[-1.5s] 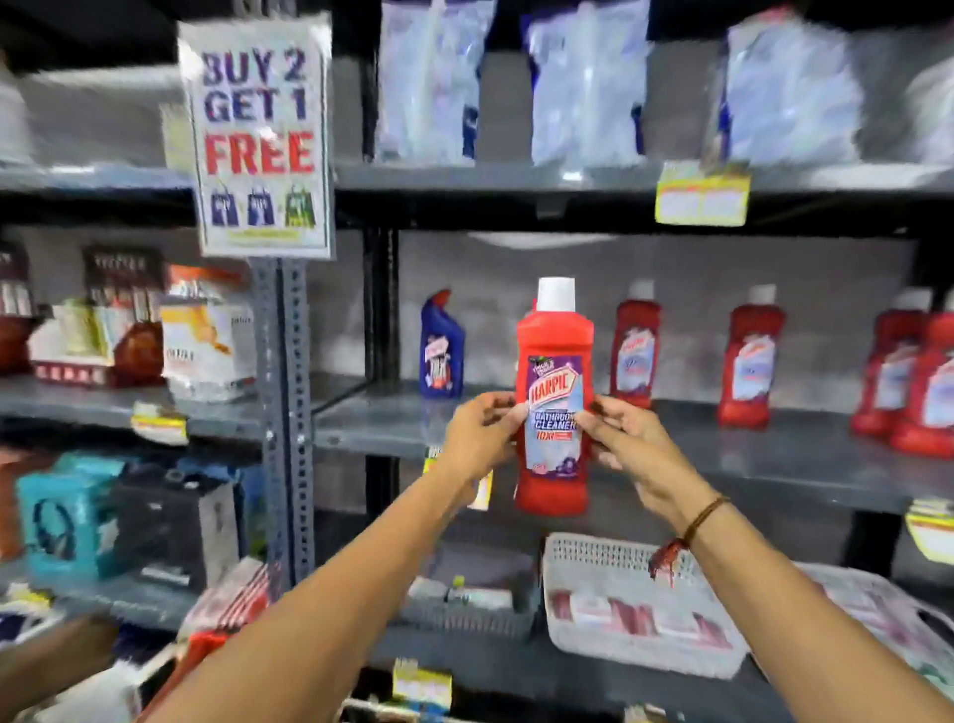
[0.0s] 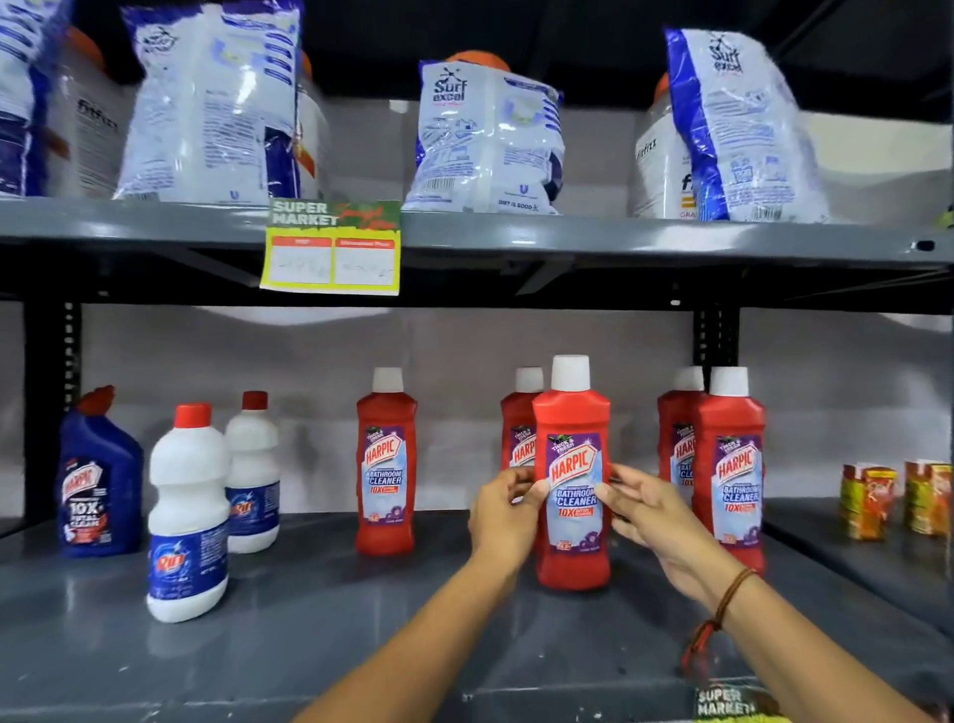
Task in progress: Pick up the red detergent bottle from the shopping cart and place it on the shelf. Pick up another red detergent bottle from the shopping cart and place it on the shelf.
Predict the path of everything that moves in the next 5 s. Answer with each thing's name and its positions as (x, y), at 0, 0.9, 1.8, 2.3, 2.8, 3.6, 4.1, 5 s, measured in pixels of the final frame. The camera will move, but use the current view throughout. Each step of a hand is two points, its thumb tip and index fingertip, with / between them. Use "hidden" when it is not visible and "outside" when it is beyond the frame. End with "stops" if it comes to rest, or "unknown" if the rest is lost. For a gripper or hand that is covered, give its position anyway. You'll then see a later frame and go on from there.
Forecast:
red Harpic bathroom cleaner bottle: (572, 477) (538, 479) (554, 484) stops
red Harpic bathroom cleaner bottle: outside outside outside outside outside outside outside (343, 482)
left hand: (554, 480)/(555, 473) (517, 490)/(511, 483) outside unknown
right hand: (594, 488)/(586, 465) (561, 483)/(566, 459) outside outside outside outside outside (368, 495)/(368, 467)

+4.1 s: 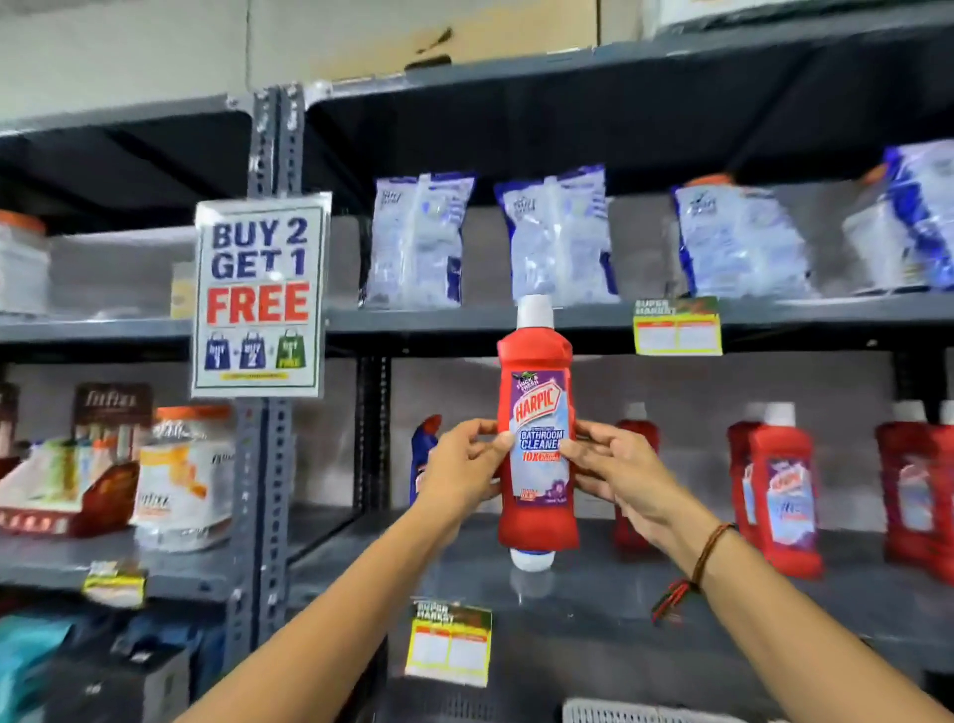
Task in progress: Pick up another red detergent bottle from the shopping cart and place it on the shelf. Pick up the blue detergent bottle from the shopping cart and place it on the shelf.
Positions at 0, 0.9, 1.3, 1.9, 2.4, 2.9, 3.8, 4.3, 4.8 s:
red Harpic bathroom cleaner bottle: (537, 428) (678, 469) (681, 485) (661, 484) (651, 481) stops
left hand: (512, 431)/(510, 432) (655, 487)/(654, 482) (659, 497)/(657, 487) (641, 493)/(639, 485) (623, 469)/(602, 450) (482, 564)/(473, 548) outside outside outside
right hand: (559, 449)/(554, 427) (694, 482)/(684, 465) (695, 499)/(690, 482) (676, 498)/(674, 482) (660, 467)/(675, 438) (526, 546)/(531, 521) outside outside outside

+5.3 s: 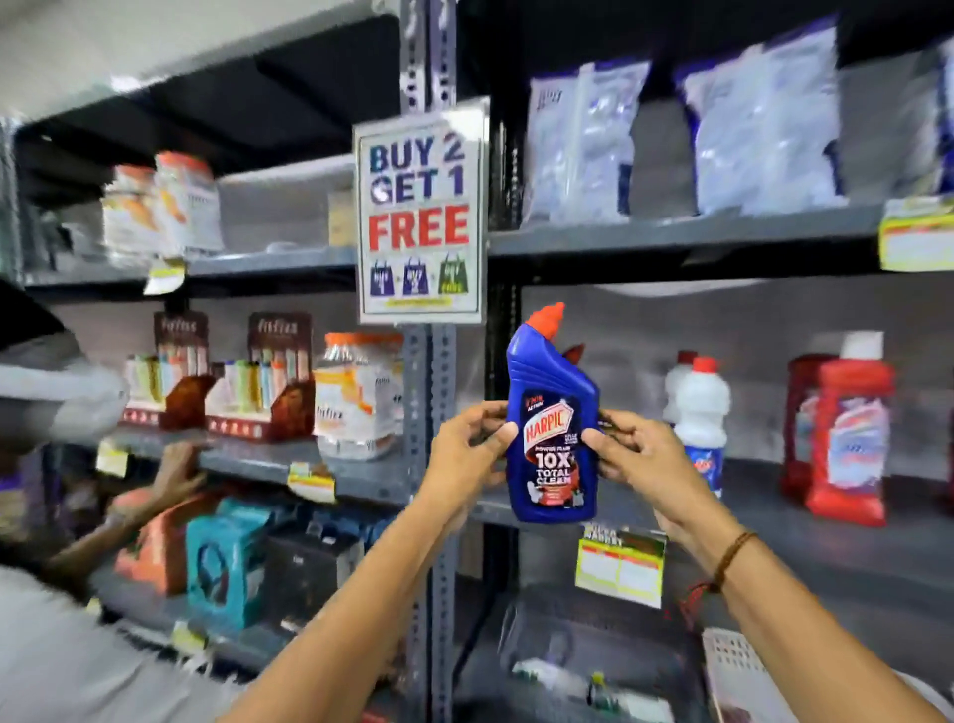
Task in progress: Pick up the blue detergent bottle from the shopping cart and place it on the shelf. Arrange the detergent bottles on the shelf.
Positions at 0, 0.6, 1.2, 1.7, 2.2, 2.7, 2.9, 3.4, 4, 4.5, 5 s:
blue Harpic toilet cleaner bottle: (552, 422) (593, 401) (575, 414) (577, 412) (580, 406) (575, 405) (574, 404) (571, 411) stops
left hand: (514, 428)/(516, 411) (560, 402)/(565, 389) (550, 418)/(553, 406) (573, 418)/(541, 399) (631, 447)/(549, 407) (610, 447)/(547, 406) (609, 447)/(546, 406) (624, 428)/(539, 382) (914, 492)/(795, 411) (930, 494)/(811, 440) (907, 488)/(823, 451)
right hand: (586, 436)/(581, 411) (620, 411)/(619, 389) (595, 427)/(599, 404) (598, 421)/(609, 395) (667, 476)/(715, 453) (663, 474)/(703, 460) (663, 475)/(702, 459) (694, 458)/(755, 439) outside outside outside

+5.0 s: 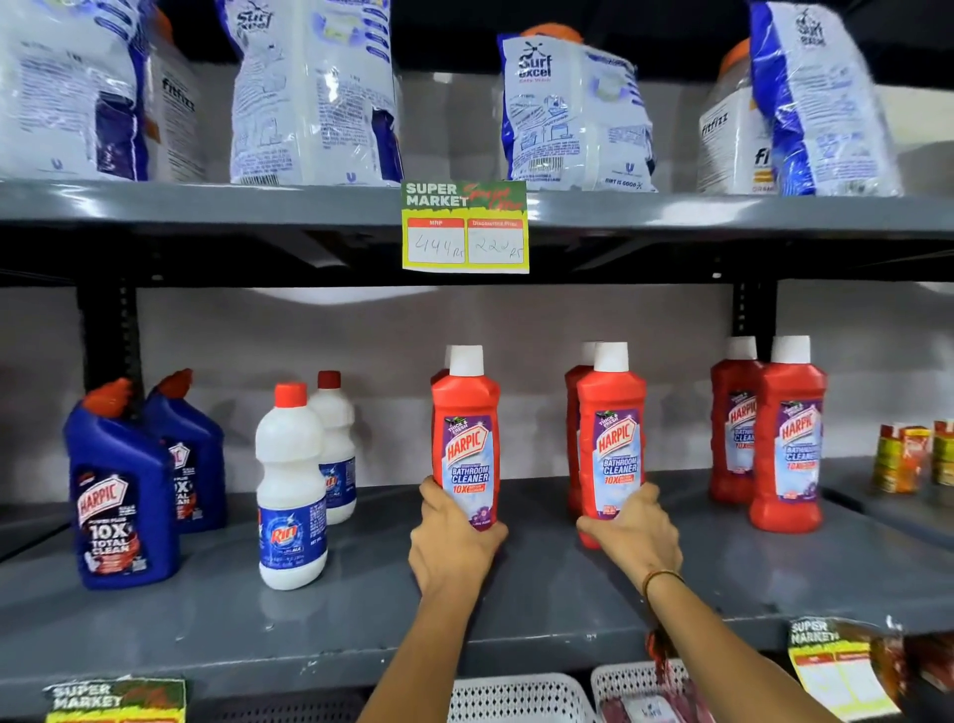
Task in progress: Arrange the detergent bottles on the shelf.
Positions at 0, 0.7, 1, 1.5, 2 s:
left hand: (505, 521)/(437, 490) (583, 463)/(489, 400) (760, 515)/(692, 438) (818, 524)/(756, 484) (817, 524)/(766, 495)
right hand: (577, 522)/(633, 502) (656, 506)/(742, 460) (819, 502)/(887, 473) (838, 513)/(833, 488) (823, 505)/(809, 487)

